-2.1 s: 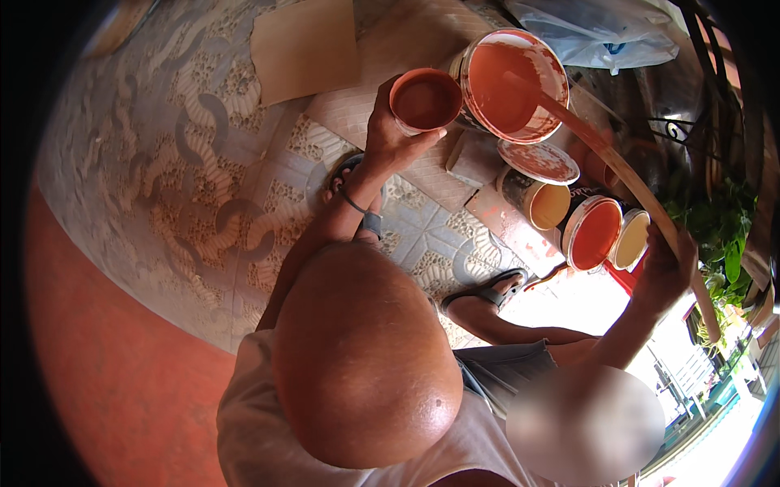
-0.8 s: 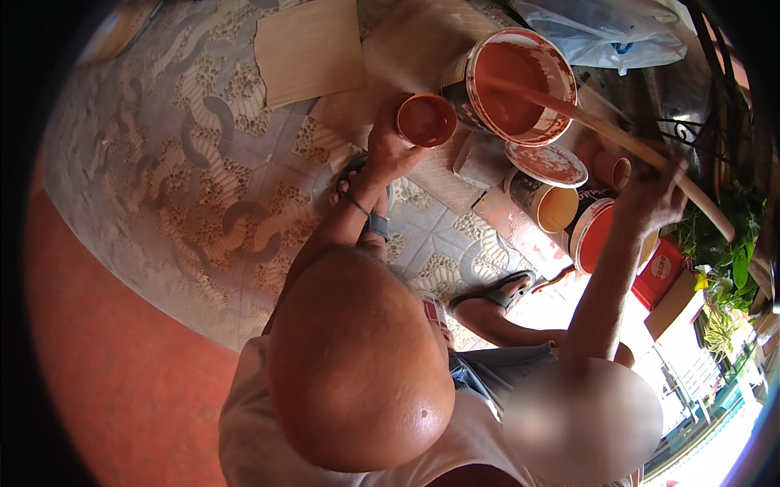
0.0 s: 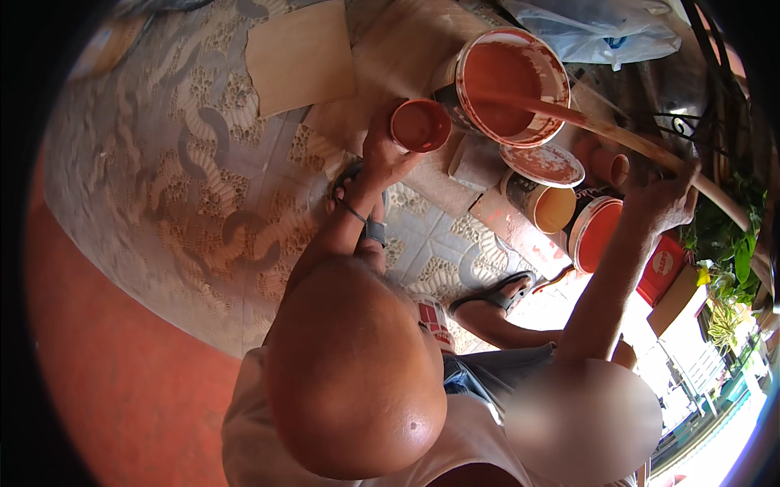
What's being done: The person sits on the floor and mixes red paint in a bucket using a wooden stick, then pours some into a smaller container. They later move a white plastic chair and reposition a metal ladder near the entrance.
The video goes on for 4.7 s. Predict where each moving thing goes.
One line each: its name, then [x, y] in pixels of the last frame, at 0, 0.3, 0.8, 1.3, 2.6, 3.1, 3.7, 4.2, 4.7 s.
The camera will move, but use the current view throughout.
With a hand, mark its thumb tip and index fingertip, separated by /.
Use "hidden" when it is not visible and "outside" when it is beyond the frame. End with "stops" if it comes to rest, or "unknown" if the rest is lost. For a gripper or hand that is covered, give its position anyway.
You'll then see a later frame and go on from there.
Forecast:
small red paint cup: [419, 125] [418, 127] [419, 126] [418, 126] [424, 125] [432, 119] [429, 120] [428, 126] [438, 137]
long wooden stirring stick: [628, 139] [615, 126] [621, 123] [615, 131] [603, 144] [613, 163] [613, 155] [570, 167] [566, 215]
left hand: [427, 145]/[406, 104] [428, 146]/[405, 104] [428, 147]/[405, 103] [428, 146]/[405, 104] [430, 142]/[411, 104] [436, 137]/[417, 97] [431, 137]/[409, 95] [430, 140]/[411, 103] [432, 149]/[421, 113]
right hand: [665, 142]/[663, 146] [663, 137]/[665, 137] [655, 128]/[648, 127] [734, 205]/[711, 166] [726, 242]/[718, 240] [744, 266]/[736, 267] unknown

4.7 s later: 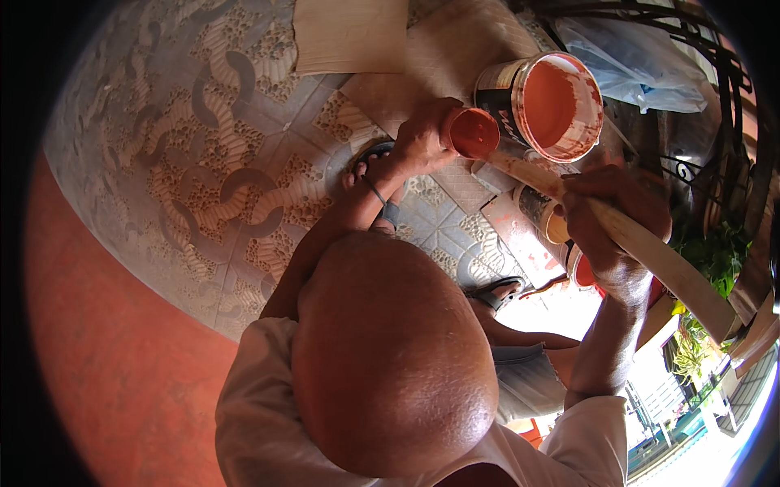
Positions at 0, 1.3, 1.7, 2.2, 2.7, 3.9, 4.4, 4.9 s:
small red paint cup: [472, 134] [631, 299] [574, 290] [560, 275] [554, 264] stops
long wooden stirring stick: [615, 225] [694, 468] [667, 435] [639, 426] [640, 413] [640, 403] stops
left hand: [462, 144]/[462, 108] [595, 321]/[658, 281] [554, 297]/[596, 274] [545, 281]/[574, 257] [537, 271]/[566, 247] stops
right hand: [568, 191]/[575, 181] [681, 469]/[691, 467] [648, 422]/[656, 424] [623, 400]/[631, 399] [619, 391]/[630, 388] [624, 384]/[637, 375] [626, 381]/[640, 374] [630, 381]/[642, 374]

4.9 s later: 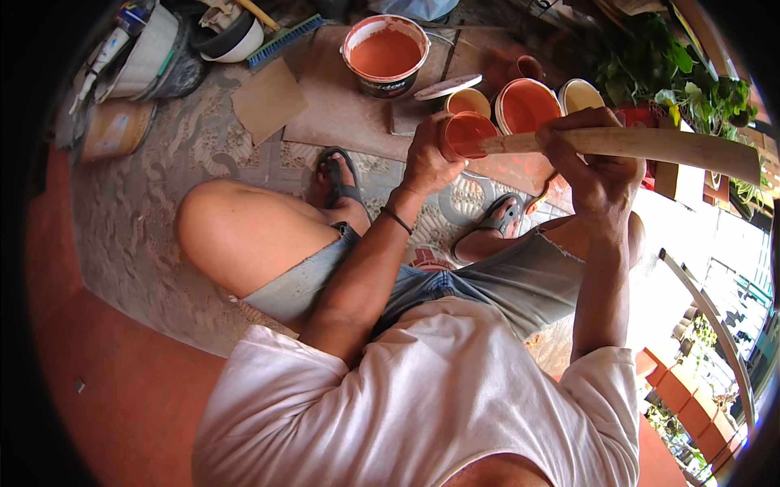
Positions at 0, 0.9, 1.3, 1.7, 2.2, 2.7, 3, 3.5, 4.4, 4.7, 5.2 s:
small red paint cup: [468, 136] [477, 136] [477, 132] [473, 128] [474, 129] [473, 129] [477, 128] [473, 127] [474, 123] [472, 114] [469, 114]
long wooden stirring stick: [609, 142] [624, 124] [633, 122] [628, 117] [634, 142] [638, 129] [629, 116] [636, 109] [642, 108] [651, 121] [609, 123]
left hand: [465, 156]/[455, 116] [474, 155]/[462, 113] [473, 153]/[461, 111] [471, 149]/[460, 107] [471, 152]/[461, 109] [471, 152]/[460, 107] [473, 151]/[461, 108] [473, 150]/[459, 106] [477, 150]/[465, 101] [488, 146]/[470, 90] [487, 145]/[469, 90]
right hand: [548, 131]/[557, 117] [633, 110]/[638, 107] [660, 101]/[667, 97] [660, 112]/[664, 91] [690, 170]/[693, 150] [713, 156]/[708, 133] [683, 107]/[678, 92] [708, 114]/[702, 95] [721, 119]/[713, 96] [652, 111]/[653, 102] [609, 110]/[608, 114]

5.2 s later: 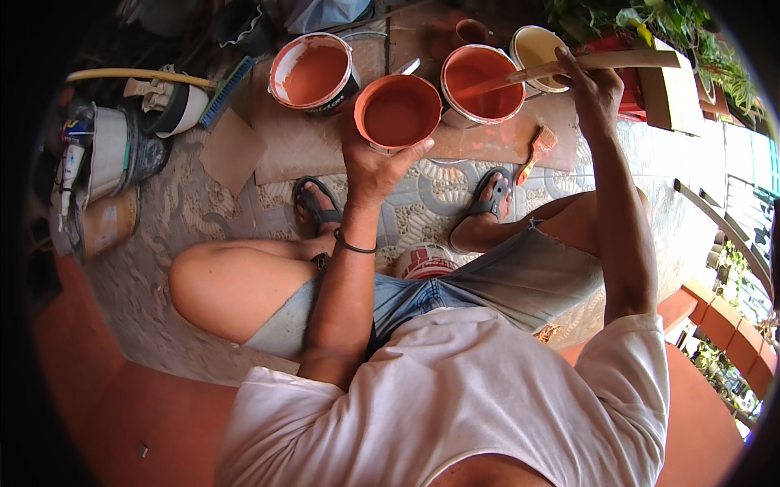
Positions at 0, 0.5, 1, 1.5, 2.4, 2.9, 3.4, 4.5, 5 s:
small red paint cup: [397, 113] [411, 118] [382, 121] [382, 94] hidden hidden hidden hidden hidden
orange paintbrush: [536, 151] [536, 151] [536, 151] [547, 171] [678, 373] [730, 375] hidden hidden [773, 284]
left hand: [429, 138]/[389, 88] [441, 143]/[400, 90] [431, 144]/[374, 85] [422, 139]/[377, 53] unknown
right hand: [561, 50]/[564, 55] [553, 48]/[551, 58] [573, 143]/[578, 150] [533, 194]/[537, 200] [674, 376]/[663, 370] [723, 389]/[717, 381] unknown

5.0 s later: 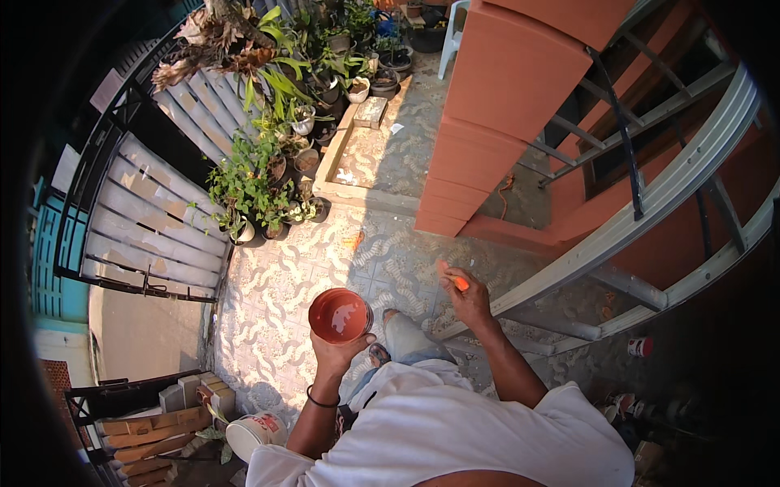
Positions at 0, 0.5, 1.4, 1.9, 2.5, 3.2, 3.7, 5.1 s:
small red paint cup: [340, 317] [365, 182] [348, 69] [377, 36] [443, 11] [483, 14] [484, 20] [472, 39]
orange paintbrush: [452, 276] [429, 213] [410, 71] [448, 70] [489, 54] [500, 17] [495, 22] [476, 40]
left hand: [376, 337]/[341, 300] [389, 210]/[363, 175] [361, 86]/[350, 73] [389, 46]/[377, 43] [448, 21]/[444, 15] [486, 23]/[483, 18] [489, 29]/[484, 23] [478, 45]/[473, 43]
right hand: [442, 282]/[446, 272] [421, 213]/[422, 212] [411, 62]/[409, 67] [446, 62]/[443, 67] [499, 51]/[494, 54] [516, 18]/[511, 17] [507, 24]/[504, 25] [478, 41]/[478, 44]

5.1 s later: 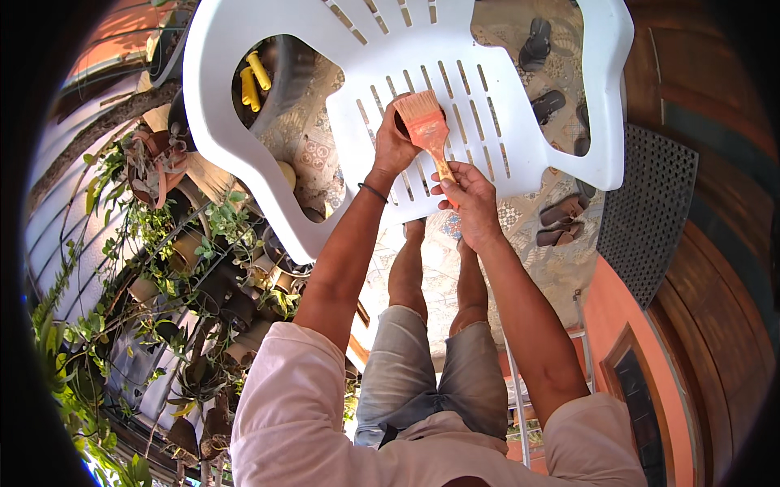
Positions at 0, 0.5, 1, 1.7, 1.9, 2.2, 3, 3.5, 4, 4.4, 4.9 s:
small red paint cup: [408, 122] [410, 117] [430, 174] [352, 311] [328, 273] [323, 210] [304, 191] [304, 191] hidden hidden hidden
orange paintbrush: [429, 133] [429, 128] [509, 180] [350, 312] [321, 282] [315, 215] [310, 191] stops
white plastic chair: [420, 97] [420, 97] [420, 97] [420, 97] [420, 97] [420, 97] [420, 97] [420, 97] [425, 92] [437, 89] [517, 184]
left hand: [440, 134]/[412, 100] [444, 131]/[415, 95] [454, 184]/[420, 141] [382, 297]/[339, 290] [358, 258]/[321, 257] [340, 201]/[319, 198] [348, 191]/[328, 190] [380, 256]/[376, 249] [314, 205]/[307, 181] [326, 220]/[312, 209] [378, 409]/[365, 395]
right hand: [443, 179]/[444, 166] [435, 172]/[439, 162] [509, 210]/[515, 215] [401, 311]/[405, 305] [366, 287]/[368, 281] [346, 224]/[351, 219] [330, 194]/[335, 198] [332, 222]/[347, 200] [618, 132]/[668, 136] [613, 121]/[613, 114] [723, 260]/[731, 243]

